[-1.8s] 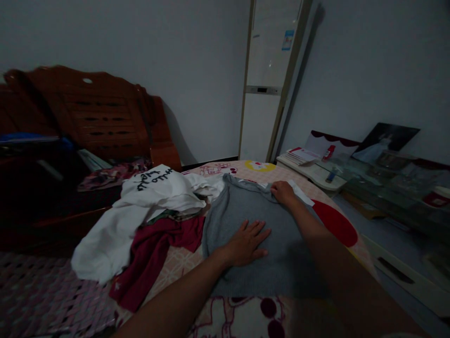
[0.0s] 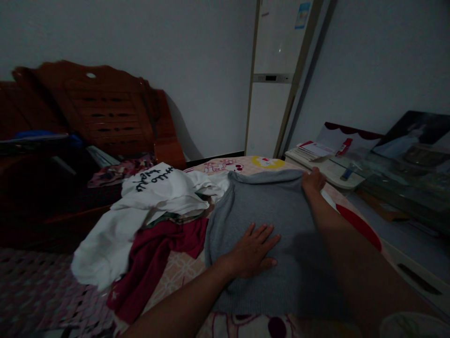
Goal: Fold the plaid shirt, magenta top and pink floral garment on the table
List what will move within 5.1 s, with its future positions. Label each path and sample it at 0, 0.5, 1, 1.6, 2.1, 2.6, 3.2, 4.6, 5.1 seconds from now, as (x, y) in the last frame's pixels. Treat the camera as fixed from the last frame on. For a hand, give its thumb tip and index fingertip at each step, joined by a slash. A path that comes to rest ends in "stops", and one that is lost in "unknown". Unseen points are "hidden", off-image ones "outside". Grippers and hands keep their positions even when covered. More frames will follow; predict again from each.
gray top with white sleeves: (271, 230) (270, 231) (271, 229) (277, 229) (278, 227) (276, 230) (280, 233) (289, 232) (289, 232)
right hand: (304, 172)/(308, 169) (279, 186)/(281, 181) (261, 185)/(259, 178) (259, 234)/(255, 225) (259, 236)/(254, 227) (254, 244)/(249, 229) (233, 272)/(225, 257) (245, 256)/(245, 266) (256, 255)/(253, 253)

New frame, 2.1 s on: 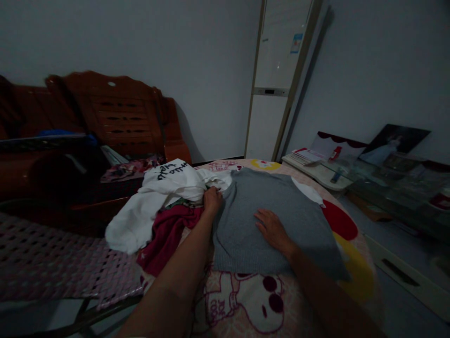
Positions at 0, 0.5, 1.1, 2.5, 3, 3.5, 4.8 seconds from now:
gray top with white sleeves: (273, 216) (271, 217) (274, 218) (281, 217) stops
left hand: (218, 192)/(217, 191) (215, 194)/(212, 190) (229, 191)/(229, 190) (240, 167)/(242, 163) (262, 173)/(259, 170) unknown
right hand: (257, 223)/(253, 216) (253, 227)/(248, 216) (235, 245)/(228, 235) (245, 231)/(245, 239) (254, 234)/(251, 233) stops

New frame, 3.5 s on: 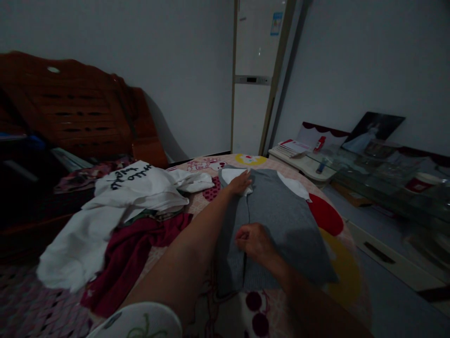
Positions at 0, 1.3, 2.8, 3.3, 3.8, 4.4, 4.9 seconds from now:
gray top with white sleeves: (267, 221) (267, 221) (269, 222) (268, 222) (267, 222) (258, 222) (257, 224)
right hand: (239, 242)/(234, 243) (238, 240)/(236, 241) (300, 195)/(299, 193) (304, 192)/(305, 192) (281, 180)/(281, 178) (279, 234)/(284, 236) (287, 237)/(285, 234)

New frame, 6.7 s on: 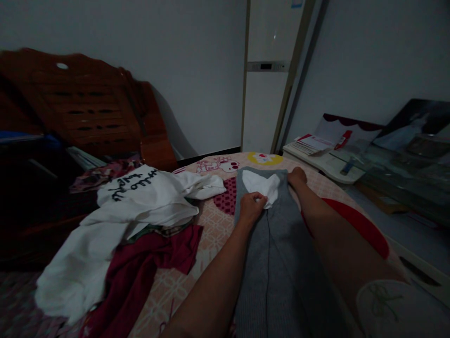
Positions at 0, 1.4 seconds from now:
left hand: (264, 198)/(265, 200) (257, 198)/(259, 185)
right hand: (288, 172)/(289, 173) (296, 188)/(299, 189)

